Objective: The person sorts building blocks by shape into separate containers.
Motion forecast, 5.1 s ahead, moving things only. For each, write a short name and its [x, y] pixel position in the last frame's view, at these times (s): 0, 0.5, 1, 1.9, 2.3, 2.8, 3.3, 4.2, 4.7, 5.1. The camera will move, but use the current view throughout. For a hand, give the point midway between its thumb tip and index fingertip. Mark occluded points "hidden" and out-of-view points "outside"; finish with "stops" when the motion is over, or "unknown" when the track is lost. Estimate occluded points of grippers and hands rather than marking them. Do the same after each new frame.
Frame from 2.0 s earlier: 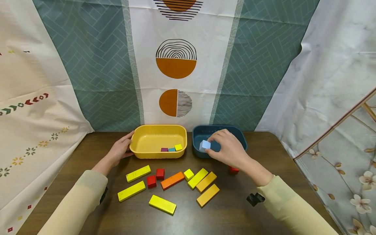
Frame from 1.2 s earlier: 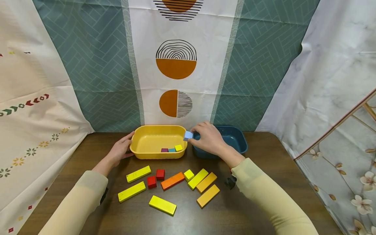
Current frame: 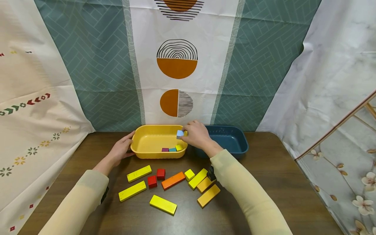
right hand: [179, 135] [179, 133] [182, 132] [196, 134] [202, 139] [211, 148] [226, 154] [240, 169] [238, 170] [237, 170]

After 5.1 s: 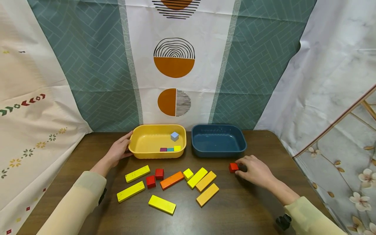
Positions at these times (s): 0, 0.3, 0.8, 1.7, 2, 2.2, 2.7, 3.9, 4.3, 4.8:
red cube: [234, 168] [233, 168] [233, 167] [223, 151] [216, 144] [210, 140] [196, 137] [180, 135] [178, 141] [178, 141]
right hand: [235, 169] [235, 170] [234, 169] [224, 153] [216, 146] [210, 142] [197, 139] [181, 136] [179, 135] [187, 133]

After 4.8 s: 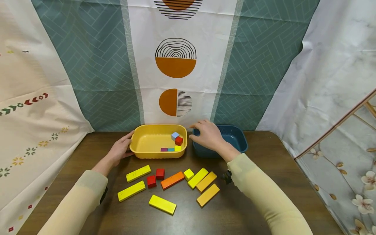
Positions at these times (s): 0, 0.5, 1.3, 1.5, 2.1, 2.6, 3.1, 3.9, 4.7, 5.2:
yellow cube: [189, 174] [189, 174] [189, 174] [189, 174] [189, 174] [189, 174] [188, 175] [188, 174] [188, 165] [187, 155]
right hand: [188, 133] [196, 134] [194, 148] [191, 152] [188, 167] [187, 174] [186, 175] [186, 175] [187, 166] [187, 155]

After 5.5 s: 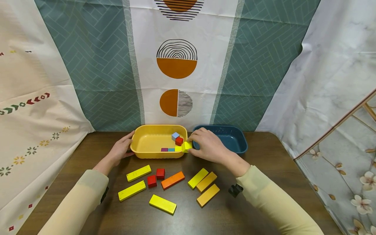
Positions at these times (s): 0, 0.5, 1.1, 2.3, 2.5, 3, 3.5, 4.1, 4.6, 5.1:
yellow cube: [187, 147] [184, 136] [181, 132] [175, 135] [167, 143] stops
right hand: [186, 147] [185, 137] [181, 133] [174, 135] [173, 135] [175, 134] [176, 135] [170, 141] [163, 149] [158, 159]

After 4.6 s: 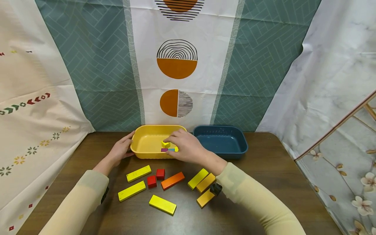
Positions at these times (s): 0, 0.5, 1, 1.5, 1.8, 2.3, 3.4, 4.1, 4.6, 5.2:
red cube: [152, 182] [152, 182] [152, 182] [152, 182] [152, 182] [151, 181] [151, 178] [150, 172] [151, 167] [152, 154]
right hand: [163, 149] [158, 159] [154, 169] [152, 178] [150, 182] [151, 182] [151, 178] [151, 172] [152, 167] [153, 154]

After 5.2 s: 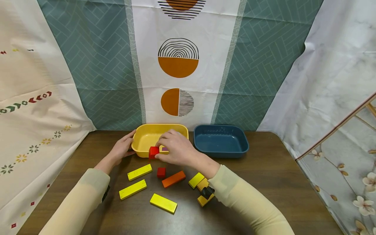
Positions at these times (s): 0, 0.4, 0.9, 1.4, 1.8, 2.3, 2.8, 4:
red cube: [153, 153] [157, 139] [156, 131] [157, 130] [156, 133] [152, 137] [149, 148] [149, 148]
right hand: [154, 153] [157, 140] [157, 132] [156, 131] [156, 133] [152, 137] [154, 133] [158, 135]

